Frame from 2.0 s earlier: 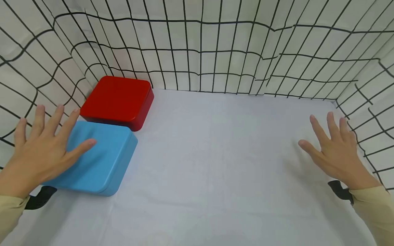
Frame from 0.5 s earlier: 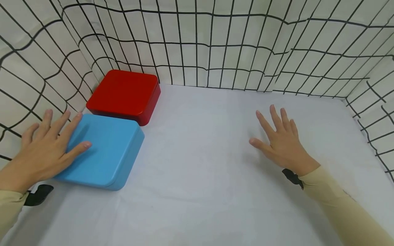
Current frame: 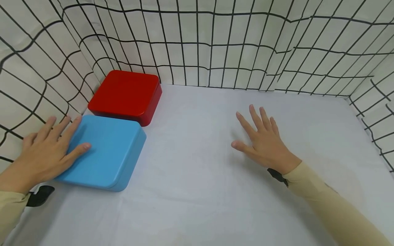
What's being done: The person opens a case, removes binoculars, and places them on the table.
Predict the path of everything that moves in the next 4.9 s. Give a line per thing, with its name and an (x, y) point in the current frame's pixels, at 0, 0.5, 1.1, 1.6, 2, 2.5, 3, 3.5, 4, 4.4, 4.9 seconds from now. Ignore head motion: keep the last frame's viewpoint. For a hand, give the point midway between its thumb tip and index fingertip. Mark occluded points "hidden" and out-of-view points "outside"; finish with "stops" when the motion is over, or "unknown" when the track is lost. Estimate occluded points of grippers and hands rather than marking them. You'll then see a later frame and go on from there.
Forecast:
light blue case base: (102, 158) (102, 158) (102, 158) (102, 158) (102, 158) (102, 158) (101, 158) (102, 159) (107, 157) (115, 156) (121, 156)
light blue case lid: (97, 151) (97, 151) (97, 151) (97, 151) (97, 151) (97, 151) (97, 152) (98, 152) (104, 151) (112, 149) (119, 150)
left hand: (77, 129) (78, 130) (76, 131) (77, 133) (74, 138) (72, 146) (72, 147) (73, 147) (80, 147) (85, 143) (91, 145)
right hand: (228, 129) (208, 132) (184, 136) (162, 138) (146, 144) (127, 153) (124, 155) (121, 157) (125, 155) (132, 153) (140, 156)

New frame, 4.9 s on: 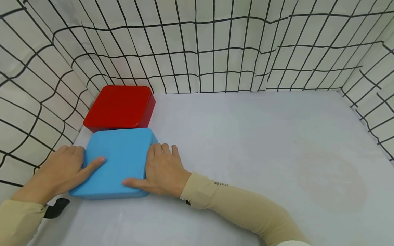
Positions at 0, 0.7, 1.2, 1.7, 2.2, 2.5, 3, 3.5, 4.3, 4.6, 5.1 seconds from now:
light blue case base: (116, 167) (125, 167) (131, 167) (138, 166) (145, 165) (150, 164) (159, 163) (168, 161) (184, 156) (189, 153) (199, 150)
light blue case lid: (113, 161) (122, 160) (128, 160) (136, 160) (144, 159) (149, 158) (158, 156) (167, 154) (184, 149) (189, 147) (199, 143)
left hand: (87, 159) (96, 159) (102, 159) (111, 159) (117, 158) (121, 158) (130, 155) (139, 152) (156, 148) (161, 146) (171, 142)
right hand: (134, 165) (143, 163) (149, 164) (158, 164) (166, 163) (170, 162) (180, 161) (189, 159) (207, 155) (211, 153) (220, 148)

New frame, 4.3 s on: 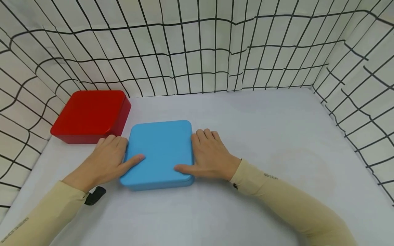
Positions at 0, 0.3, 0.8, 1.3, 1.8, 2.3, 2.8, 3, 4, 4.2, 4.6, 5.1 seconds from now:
light blue case base: (159, 159) (164, 157) (174, 153) (183, 150) (194, 148) (203, 147) (216, 146) (222, 147) (239, 147) (243, 148) (253, 149) (261, 149)
light blue case lid: (159, 152) (164, 150) (174, 146) (183, 143) (194, 141) (203, 140) (216, 139) (222, 139) (239, 141) (243, 142) (253, 142) (261, 142)
left hand: (129, 153) (134, 151) (144, 147) (153, 143) (164, 142) (172, 141) (184, 141) (188, 142) (204, 144) (207, 144) (218, 143) (225, 144)
right hand: (180, 158) (185, 155) (194, 150) (202, 145) (212, 143) (220, 141) (233, 140) (238, 140) (255, 141) (258, 142) (269, 143) (277, 143)

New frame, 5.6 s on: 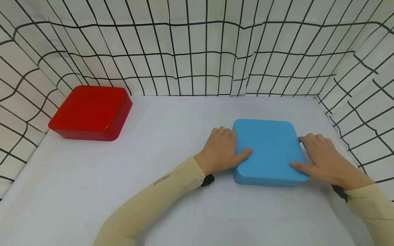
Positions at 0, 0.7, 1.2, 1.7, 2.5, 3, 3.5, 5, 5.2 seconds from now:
left hand: (233, 149) (239, 150) (239, 151) (236, 151) (236, 151) (233, 147) (230, 136) (228, 139) (228, 139)
right hand: (286, 152) (292, 151) (292, 150) (289, 150) (289, 150) (290, 144) (287, 136) (289, 141) (288, 141)

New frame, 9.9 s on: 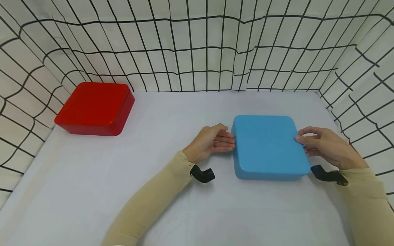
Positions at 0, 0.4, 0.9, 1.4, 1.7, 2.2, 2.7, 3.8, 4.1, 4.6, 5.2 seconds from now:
light blue case lid: (270, 144) (270, 144) (270, 144) (270, 143) (270, 143) (270, 143) (271, 142) (270, 140) (270, 140) (270, 139) (270, 134)
left hand: (223, 133) (222, 133) (225, 136) (227, 139) (227, 139) (227, 140) (228, 137) (227, 135) (227, 133) (227, 131) (227, 126)
right hand: (287, 137) (286, 137) (285, 137) (285, 137) (285, 137) (286, 138) (287, 137) (288, 135) (289, 134) (288, 133) (289, 128)

